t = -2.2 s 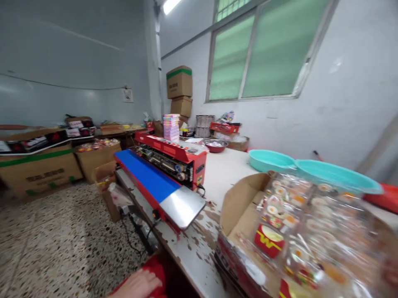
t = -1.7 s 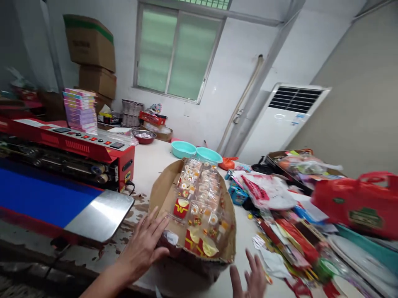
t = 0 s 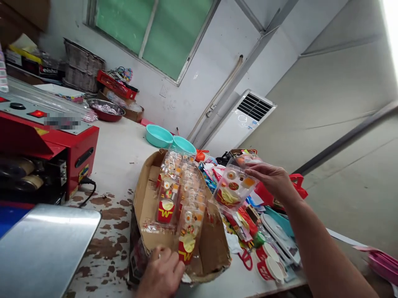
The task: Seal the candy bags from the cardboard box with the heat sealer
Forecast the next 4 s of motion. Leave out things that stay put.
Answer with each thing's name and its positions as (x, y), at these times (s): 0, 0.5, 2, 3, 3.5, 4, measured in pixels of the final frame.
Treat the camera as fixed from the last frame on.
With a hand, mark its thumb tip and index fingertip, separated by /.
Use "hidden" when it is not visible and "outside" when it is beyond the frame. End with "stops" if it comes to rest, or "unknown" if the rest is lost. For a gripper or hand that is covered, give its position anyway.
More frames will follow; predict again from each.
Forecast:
clear candy bag with red fries design: (234, 188) (186, 168) outside outside outside outside
right hand: (246, 170)/(246, 171) (212, 144)/(210, 146) (58, 205)/(71, 204) (61, 176)/(79, 178) (91, 187)/(101, 186) (62, 193)/(73, 200)

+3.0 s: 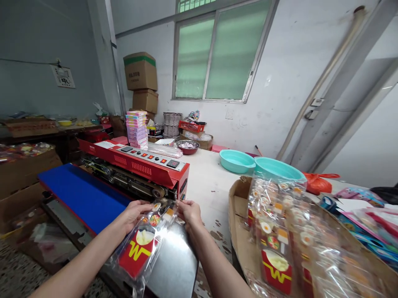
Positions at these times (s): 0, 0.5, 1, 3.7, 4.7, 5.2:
clear candy bag with red fries design: (144, 242) (149, 255) (159, 272) hidden hidden hidden
left hand: (156, 206)/(151, 204) (161, 216)/(161, 210) (168, 207)/(168, 210) unknown
right hand: (176, 200)/(184, 203) (195, 213)/(199, 213) (184, 214)/(186, 221) (389, 297)/outside (227, 229)/(226, 208) (212, 244)/(213, 246)

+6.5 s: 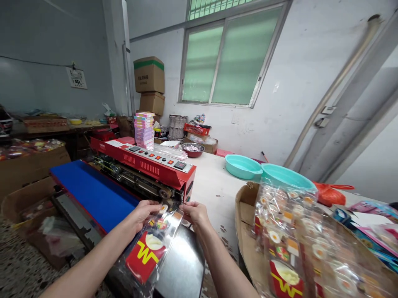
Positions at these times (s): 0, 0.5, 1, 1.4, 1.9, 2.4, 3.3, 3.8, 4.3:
clear candy bag with red fries design: (152, 244) (131, 222) (107, 198) (88, 179) (88, 179) hidden hidden hidden hidden
clear candy bag with red fries design: (345, 277) (345, 277) outside (315, 267) outside outside (148, 243) hidden hidden
right hand: (180, 205)/(187, 205) (268, 210)/(268, 206) outside (289, 230)/(359, 200) (223, 224)/(225, 227) (191, 228)/(195, 226) (179, 200)/(186, 203) (315, 211)/(323, 209) outside

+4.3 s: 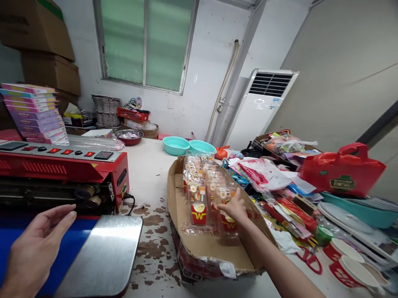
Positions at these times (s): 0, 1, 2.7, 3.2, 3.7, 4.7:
clear candy bag with red fries design: (226, 212) (99, 262) hidden hidden hidden hidden
clear candy bag with red fries design: hidden (221, 207) (221, 207) (223, 201) (149, 190) (99, 268)
left hand: (76, 211)/(70, 204) (101, 263)/(113, 230) unknown
right hand: (218, 204)/(241, 189) (124, 198)/(129, 202) (217, 180)/(227, 174) (216, 195)/(237, 183) unknown

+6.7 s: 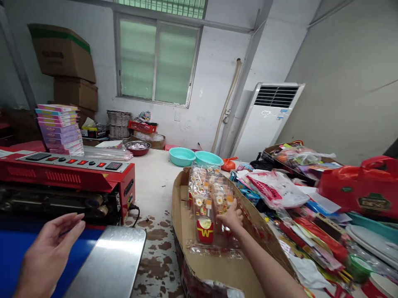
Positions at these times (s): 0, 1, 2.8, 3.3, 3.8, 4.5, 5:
clear candy bag with red fries design: (225, 212) (112, 277) outside hidden hidden hidden hidden
clear candy bag with red fries design: hidden (207, 218) hidden (223, 208) (224, 184) (62, 280) (51, 284)
right hand: (218, 214)/(237, 200) (130, 214)/(137, 217) (194, 182)/(198, 180) (218, 204)/(236, 197) (213, 185)/(237, 172) (125, 206)/(132, 204) (115, 211)/(123, 214)

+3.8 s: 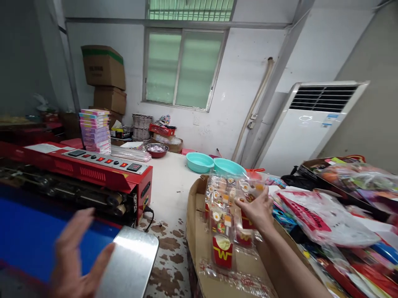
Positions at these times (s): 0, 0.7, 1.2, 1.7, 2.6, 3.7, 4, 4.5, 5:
clear candy bag with red fries design: (251, 201) (75, 296) (69, 289) (59, 293) (88, 249) outside outside hidden hidden
clear candy bag with red fries design: (222, 238) (222, 238) (222, 238) (222, 238) (222, 238) (170, 230) (146, 274) outside outside
left hand: (111, 248)/(87, 220) (124, 252)/(132, 230) (116, 231)/(122, 221) (114, 216)/(114, 217) (99, 214)/(96, 213) (171, 230)/(162, 204) (153, 250)/(158, 224) (124, 257)/(117, 234) (116, 253)/(114, 233)
right hand: (235, 199)/(268, 188) (142, 212)/(148, 210) (132, 215)/(139, 218) (121, 222)/(133, 218) (134, 202)/(141, 203) unknown

